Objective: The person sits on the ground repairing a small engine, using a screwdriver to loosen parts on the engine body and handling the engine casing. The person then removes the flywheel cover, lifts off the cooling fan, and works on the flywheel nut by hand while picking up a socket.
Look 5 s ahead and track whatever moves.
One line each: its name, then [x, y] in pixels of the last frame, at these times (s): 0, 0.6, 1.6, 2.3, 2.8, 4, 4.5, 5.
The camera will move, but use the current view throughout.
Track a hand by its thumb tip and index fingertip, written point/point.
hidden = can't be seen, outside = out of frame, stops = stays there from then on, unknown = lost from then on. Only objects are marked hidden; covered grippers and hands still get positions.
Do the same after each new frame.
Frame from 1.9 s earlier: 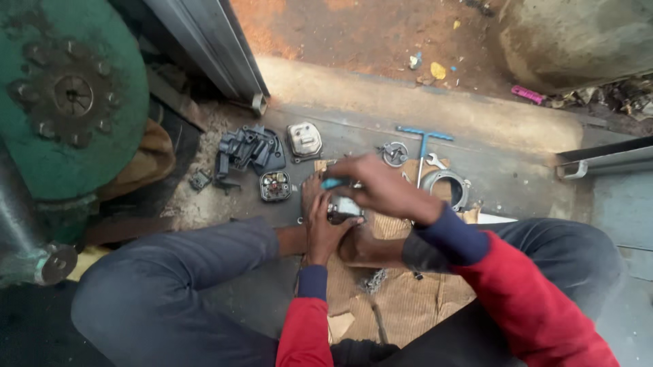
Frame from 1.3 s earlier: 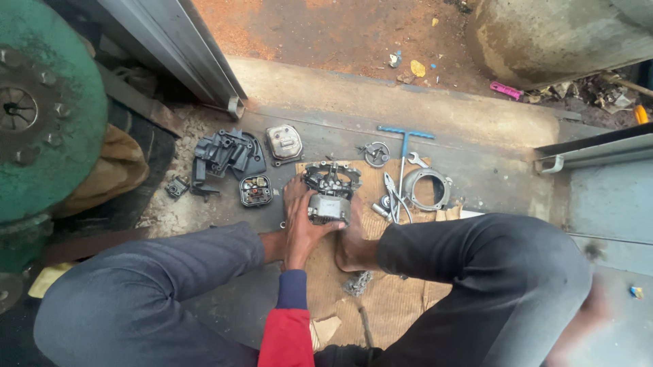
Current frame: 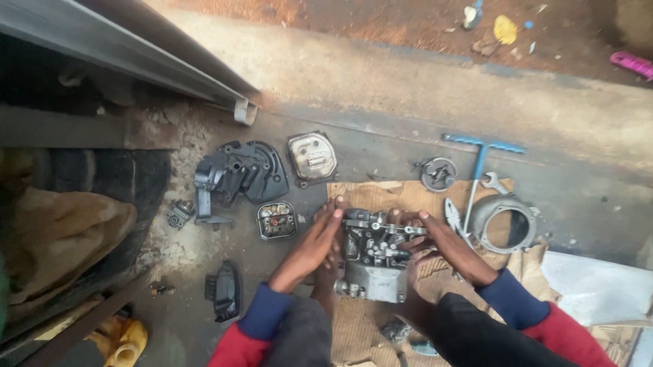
small engine block: [375, 255] [382, 263] [376, 224] [368, 212] [384, 215] [378, 216] stops
finned metal flywheel: hidden hidden [558, 351] [558, 351] [558, 351] [558, 351] [558, 351] [588, 351]
left hand: [337, 216]/[335, 205] [347, 255]/[354, 253] [354, 253]/[359, 246] [362, 239]/[373, 221] [376, 239]/[380, 223] unknown
right hand: [427, 217]/[408, 218] [425, 270]/[421, 240] [407, 255]/[405, 220] [442, 272]/[436, 255] [456, 282]/[451, 275] [412, 256]/[413, 246] outside [551, 348]/[605, 329]

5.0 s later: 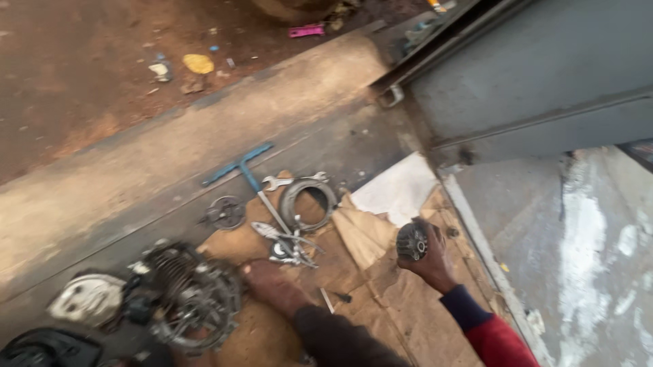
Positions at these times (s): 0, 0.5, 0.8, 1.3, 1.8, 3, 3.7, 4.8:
finned metal flywheel: [413, 243] [131, 283] [132, 293] [95, 308] outside outside outside outside
left hand: [162, 333]/[144, 309] [74, 287]/[118, 235] [69, 298]/[115, 252] [30, 321]/[76, 271] outside outside outside outside
right hand: [396, 261]/[411, 219] [182, 327]/[116, 269] [199, 306]/[182, 292] [208, 278]/[198, 277] [208, 311]/[192, 307] [196, 315]/[187, 310] [198, 312]/[188, 304] [200, 313]/[192, 305]

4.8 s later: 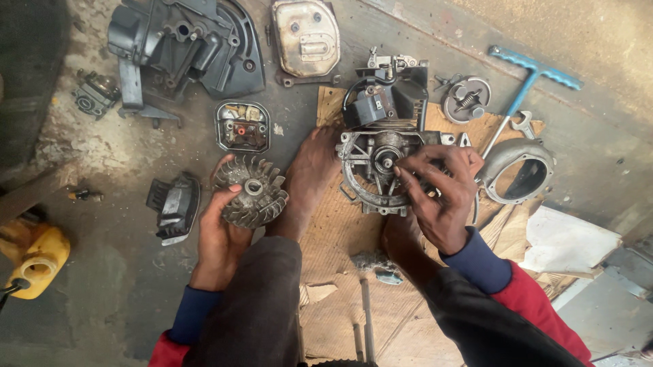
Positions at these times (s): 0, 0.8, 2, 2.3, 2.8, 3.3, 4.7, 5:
right hand: [400, 176]/[403, 162] [399, 173]/[401, 162] [412, 169]/[391, 153] [406, 174]/[404, 161] [416, 179]/[414, 167] [411, 174]/[413, 163] [406, 175]/[405, 161] [402, 174]/[400, 163]

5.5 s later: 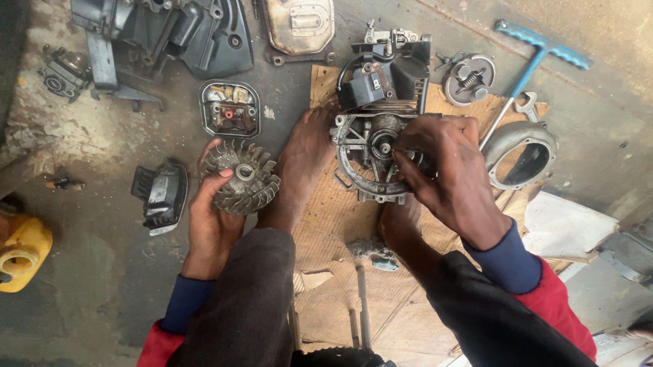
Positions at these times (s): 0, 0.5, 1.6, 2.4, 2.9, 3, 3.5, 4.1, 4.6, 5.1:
finned metal flywheel: [242, 175] [244, 175] [244, 175] [247, 173] [248, 172] [248, 172] [254, 167] [256, 166] [255, 169] [315, 169]
left hand: [225, 175]/[222, 135] [227, 174]/[222, 135] [228, 174]/[223, 134] [230, 171]/[227, 132] [231, 170]/[225, 131] [231, 169]/[226, 131] [237, 163]/[231, 128] [239, 163]/[234, 127] [234, 163]/[237, 124] [289, 175]/[315, 92]
right hand: [399, 156]/[408, 127] [398, 155]/[410, 126] [406, 143]/[370, 139] [428, 145]/[374, 140] [427, 221]/[383, 136] [421, 205]/[384, 134] [516, 141]/[438, 170] [505, 163]/[379, 163] [417, 170]/[389, 146] [456, 145]/[447, 132]

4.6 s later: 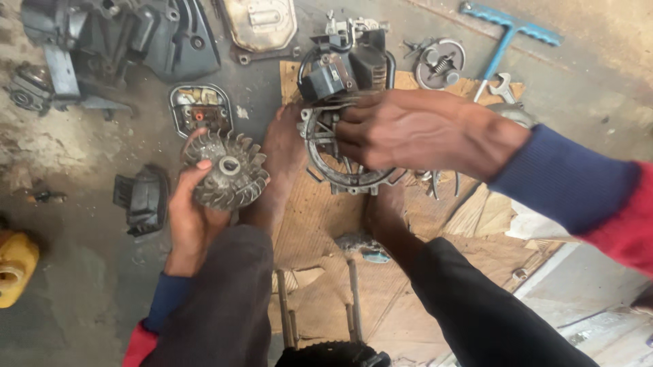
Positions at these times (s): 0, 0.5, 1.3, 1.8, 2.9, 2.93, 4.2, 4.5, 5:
finned metal flywheel: [227, 169] [268, 165] [355, 180] [351, 185] [347, 172] [350, 170] [362, 155] [359, 153] [359, 146]
left hand: [203, 165]/[205, 125] [231, 171]/[266, 87] [343, 268]/[359, 112] [339, 264]/[357, 131] [333, 217]/[335, 110] [332, 203]/[334, 109] [339, 205]/[333, 99] [338, 196]/[327, 98] [341, 190]/[321, 98]
right hand: [387, 159]/[358, 137] [415, 130]/[404, 118] [367, 238]/[393, 128] [397, 241]/[375, 221] [381, 229]/[398, 148] [382, 224]/[398, 150] [392, 188]/[397, 111] [391, 186]/[395, 111] [395, 176]/[396, 107]

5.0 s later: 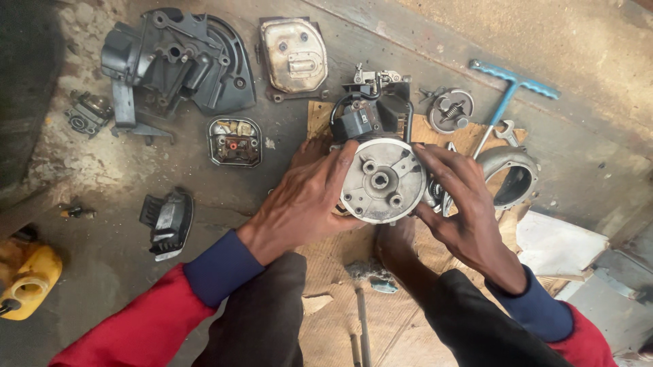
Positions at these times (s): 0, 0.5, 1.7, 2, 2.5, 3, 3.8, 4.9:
small engine block: [374, 128] [374, 128] [374, 128] [374, 128] [377, 138] [375, 141] [366, 146] [366, 146]
finned metal flywheel: [381, 180] [378, 177] [377, 177] [377, 176] [378, 177] [372, 174] stops
round clutch with spring: [450, 110] [450, 110] [450, 110] [450, 110] [450, 110] [450, 110] [457, 121] [552, 127]
left hand: [364, 220]/[351, 138] [366, 217]/[343, 145] [372, 209]/[349, 148] [351, 184]/[325, 150] [357, 179]/[349, 158] [345, 178]/[341, 166] [309, 165]/[315, 166] [312, 172]/[318, 170]
right hand: [414, 209]/[419, 150] [414, 202]/[407, 167] [400, 197]/[405, 166] [403, 189]/[446, 141] [406, 188]/[424, 158] [436, 173]/[429, 166] [433, 134]/[466, 95] [521, 146]/[562, 105]

